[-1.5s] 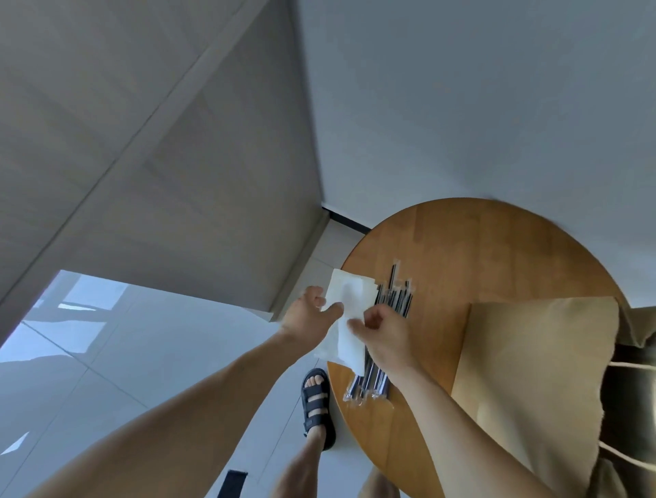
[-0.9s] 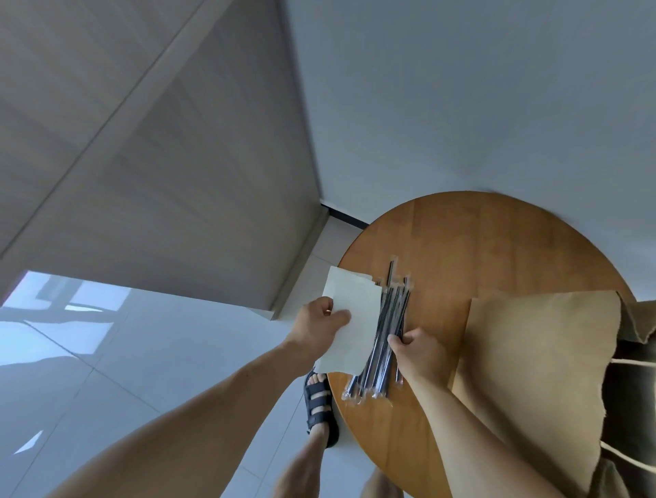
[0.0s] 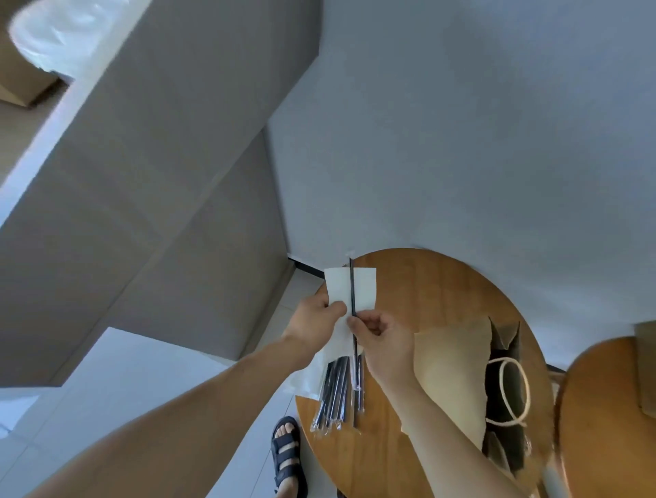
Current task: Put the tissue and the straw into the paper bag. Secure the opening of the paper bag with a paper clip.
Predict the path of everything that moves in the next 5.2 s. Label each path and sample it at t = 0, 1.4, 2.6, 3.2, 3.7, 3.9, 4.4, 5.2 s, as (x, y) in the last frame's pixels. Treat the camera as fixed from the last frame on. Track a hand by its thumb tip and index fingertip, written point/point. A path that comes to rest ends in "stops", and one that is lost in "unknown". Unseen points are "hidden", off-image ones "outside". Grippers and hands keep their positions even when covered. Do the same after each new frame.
white tissue: (348, 308) (633, 269) (474, 352) (456, 358) hidden hidden hidden hidden
wrapped black straw: (354, 318) (614, 273) (468, 358) (447, 368) hidden hidden hidden hidden
left hand: (341, 308)/(349, 313) (470, 413)/(458, 368) (453, 386)/(454, 392) (445, 385)/(445, 388) (456, 382)/(451, 380) (498, 397)/(477, 400) (504, 446)/(481, 397) (477, 366)/(476, 378)
right hand: (349, 318)/(353, 316) (606, 270)/(612, 272) (474, 377)/(477, 380) (451, 380)/(456, 379) (485, 348)/(490, 347) (540, 336)/(537, 323) (514, 381)/(488, 391) (528, 367)/(527, 367)

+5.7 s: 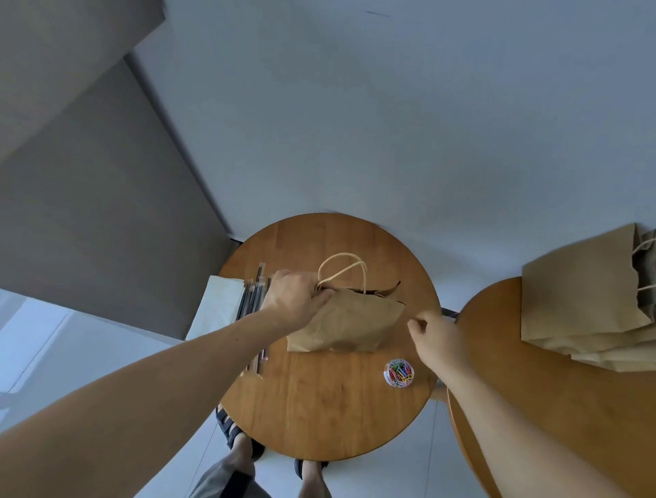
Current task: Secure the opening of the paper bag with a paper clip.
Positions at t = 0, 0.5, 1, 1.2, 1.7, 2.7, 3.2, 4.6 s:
brown paper bag: (345, 320) (352, 318) (350, 319) (349, 319) (336, 323) (331, 321) (332, 323) (340, 313)
blue paper clip: hidden hidden hidden (390, 345) (336, 293) (332, 287) (333, 293) outside
left hand: (331, 289)/(323, 302) (330, 292)/(323, 311) (333, 292)/(335, 298) (333, 290)/(335, 295) (333, 285)/(330, 297) (320, 284)/(314, 299) (320, 284)/(319, 299) (277, 304)/(271, 316)
right hand: (416, 317)/(412, 321) (406, 371)/(407, 371) (408, 367)/(407, 369) (388, 353)/(390, 346) (340, 300)/(335, 293) (336, 281)/(328, 281) (333, 287)/(334, 288) (382, 290)/(383, 296)

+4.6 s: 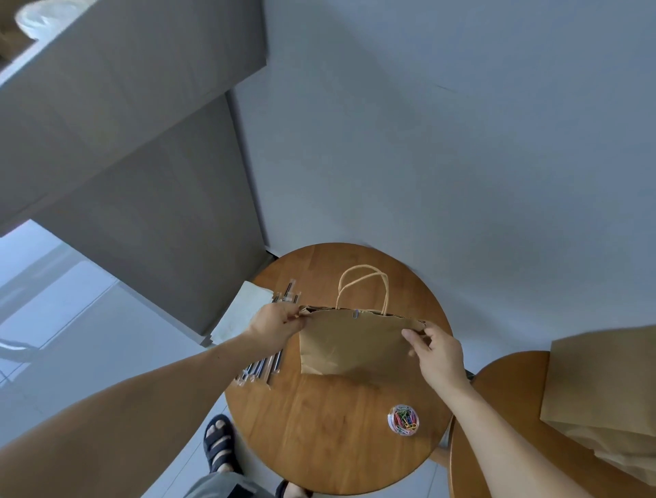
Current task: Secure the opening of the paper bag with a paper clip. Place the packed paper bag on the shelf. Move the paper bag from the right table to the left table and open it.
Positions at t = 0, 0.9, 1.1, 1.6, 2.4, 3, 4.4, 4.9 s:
brown paper bag: (359, 342) outside hidden hidden outside outside outside outside
left hand: (303, 320)/(295, 330) outside outside unknown
right hand: (403, 330)/(403, 335) (134, 102)/(133, 135) outside unknown

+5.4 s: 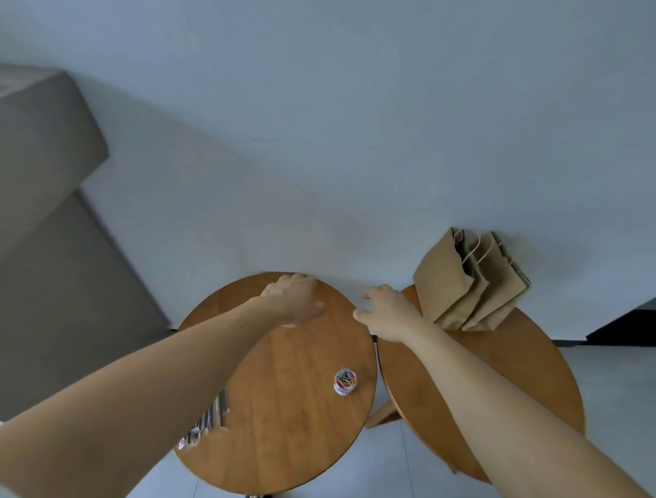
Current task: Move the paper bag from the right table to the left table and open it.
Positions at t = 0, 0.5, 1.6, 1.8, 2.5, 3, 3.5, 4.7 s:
brown paper bag: (445, 277) (445, 277) (407, 267) (349, 281) (266, 330) (277, 325) (280, 320) (271, 326)
left hand: (322, 304)/(313, 284) (400, 295)/(394, 281) (375, 276)/(364, 266) (335, 285)/(323, 273) (260, 338)/(254, 321) (272, 331)/(261, 326) (229, 325)/(229, 332) (197, 238)/(183, 213)
right hand: (356, 309)/(365, 299) (449, 306)/(456, 304) (424, 262)/(428, 265) (372, 272)/(376, 278) (266, 333)/(289, 342) (292, 322)/(294, 322) (326, 314)/(330, 312) (253, 237)/(251, 221)

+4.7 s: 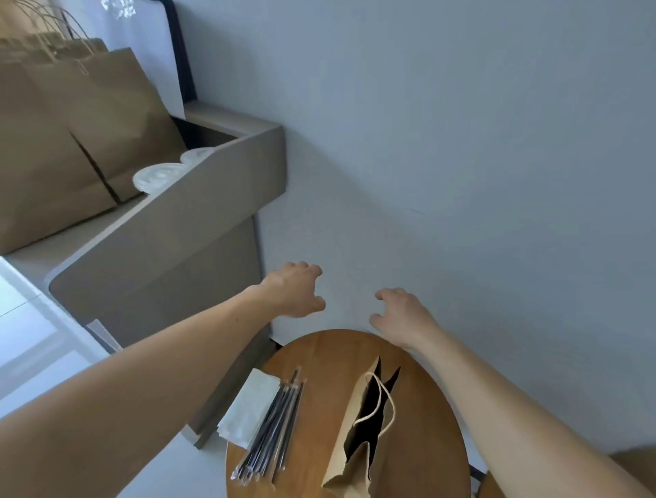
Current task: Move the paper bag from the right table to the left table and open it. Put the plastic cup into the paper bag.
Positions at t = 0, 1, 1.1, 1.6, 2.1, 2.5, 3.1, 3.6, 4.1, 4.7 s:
brown paper bag: (362, 431) (362, 431) (362, 431) (362, 431) (362, 431) (362, 431) (358, 430) (366, 430) (382, 423) (375, 424)
clear lidded plastic cup: (158, 180) (136, 187) (138, 187) (130, 97) (348, 228) (402, 337) (385, 353) (376, 400) (366, 422) (366, 423)
left hand: (321, 296)/(319, 265) (111, 187)/(117, 171) (111, 186)/(117, 171) (123, 133)/(129, 111) (312, 222)/(316, 195) (351, 366)/(358, 334) (345, 403)/(336, 417) (342, 426)/(334, 428) (340, 406)/(333, 417) (335, 405)/(331, 412)
right hand: (374, 313)/(377, 292) (140, 204)/(145, 164) (145, 203)/(145, 165) (150, 109)/(160, 51) (338, 232)/(361, 179) (391, 341)/(410, 295) (377, 356)/(400, 316) (381, 433)/(363, 369) (356, 441)/(371, 397) (351, 444)/(359, 411)

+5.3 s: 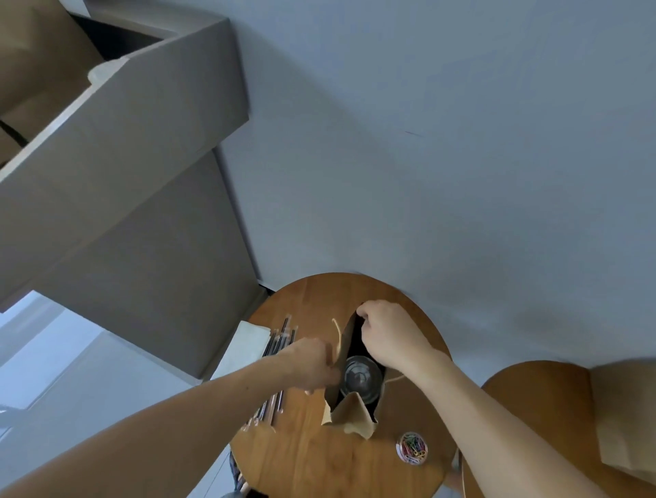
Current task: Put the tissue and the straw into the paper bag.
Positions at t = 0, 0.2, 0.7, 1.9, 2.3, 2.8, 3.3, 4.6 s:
white tissue: hidden hidden (231, 348) (233, 339) (237, 342) (238, 342) (257, 300) (413, 250)
wrapped black straw: hidden hidden hidden hidden (284, 362) (288, 367) (265, 315) (410, 252)
left hand: (337, 372)/(325, 374) (320, 372)/(323, 346) (238, 320)/(244, 312) (235, 331)/(231, 330) (240, 342)/(240, 343) (239, 336)/(241, 334) (259, 299)/(267, 295) (345, 312)/(350, 290)
right hand: (369, 320)/(358, 313) (359, 286)/(352, 275) (265, 330)/(266, 338) (239, 349)/(245, 351) (277, 362)/(282, 364) (282, 373)/(287, 372) (262, 322)/(259, 324) (406, 252)/(409, 254)

